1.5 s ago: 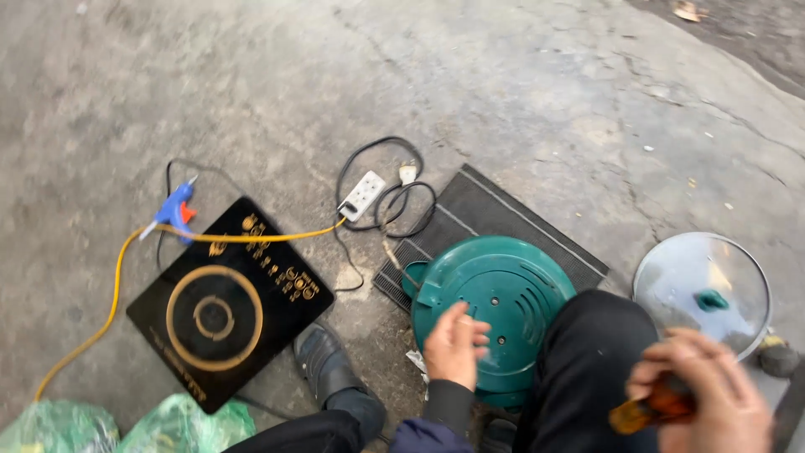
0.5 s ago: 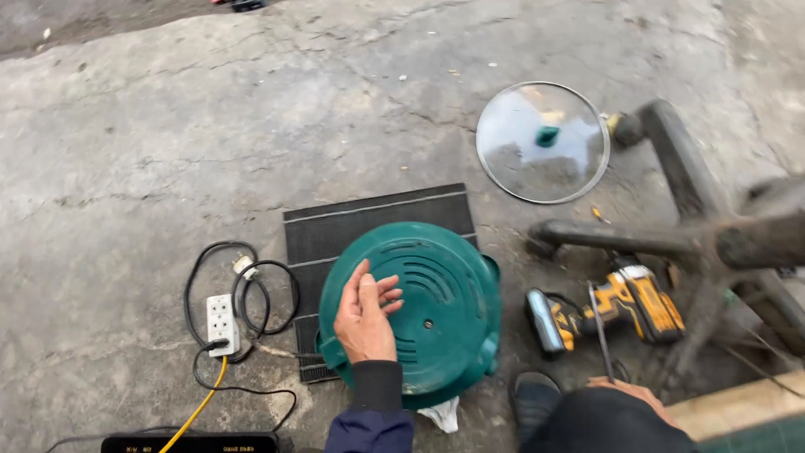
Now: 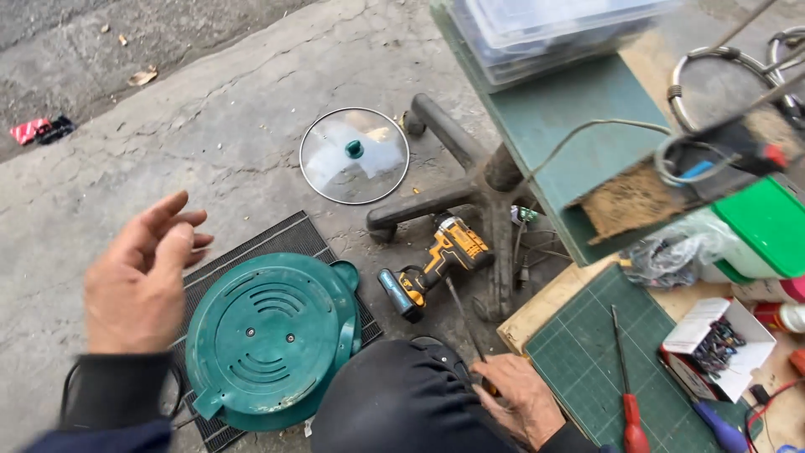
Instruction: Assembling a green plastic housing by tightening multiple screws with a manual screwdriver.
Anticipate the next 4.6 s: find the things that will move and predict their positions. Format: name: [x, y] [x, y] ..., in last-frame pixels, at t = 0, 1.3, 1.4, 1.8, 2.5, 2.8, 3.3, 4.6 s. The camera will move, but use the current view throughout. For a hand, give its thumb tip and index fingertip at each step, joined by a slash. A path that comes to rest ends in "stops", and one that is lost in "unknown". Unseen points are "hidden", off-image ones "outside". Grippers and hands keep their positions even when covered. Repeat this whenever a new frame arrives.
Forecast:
amber-handled screwdriver: [478, 352] [587, 304] hidden hidden hidden hidden hidden hidden
red-handled screwdriver: [628, 393] [598, 294] [576, 254] [412, 250] [241, 293] [250, 293] [259, 286] [240, 303]
round green plastic housing: [273, 338] [300, 308] [299, 313] [305, 286] [319, 285] stops
left hand: [181, 236]/[183, 202] [196, 330]/[192, 307] [193, 326]/[189, 303] [237, 310]/[224, 293] [299, 299]/[219, 283] stops
right hand: [479, 391]/[473, 369] [606, 314]/[598, 288] [591, 289]/[583, 260] [452, 238]/[438, 205] [293, 262]/[307, 250] [298, 263]/[316, 252] [304, 258]/[324, 244] [293, 272]/[299, 258]

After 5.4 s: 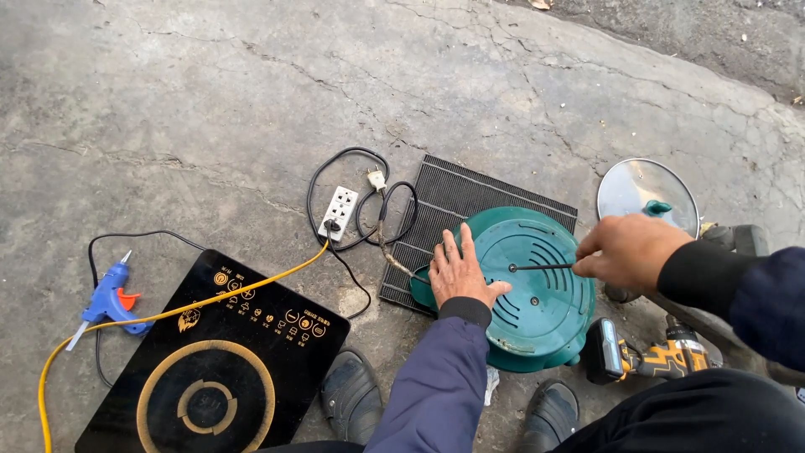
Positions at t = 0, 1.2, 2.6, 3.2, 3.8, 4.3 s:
red-handled screwdriver: [572, 266] [570, 270] [588, 284] [588, 276] [598, 288] [568, 306]
round green plastic housing: [521, 288] [522, 298] [530, 300] [531, 299] [533, 307] [507, 311]
left hand: [506, 287]/[461, 228] [507, 295]/[461, 234] [514, 298]/[463, 243] [518, 304]/[464, 249] [521, 316]/[464, 256] [542, 309]/[564, 316]
right hand: [588, 271]/[590, 275] [569, 250]/[588, 250] [599, 284]/[608, 291] [599, 282]/[606, 285] [616, 292]/[614, 286] [586, 306]/[566, 314]

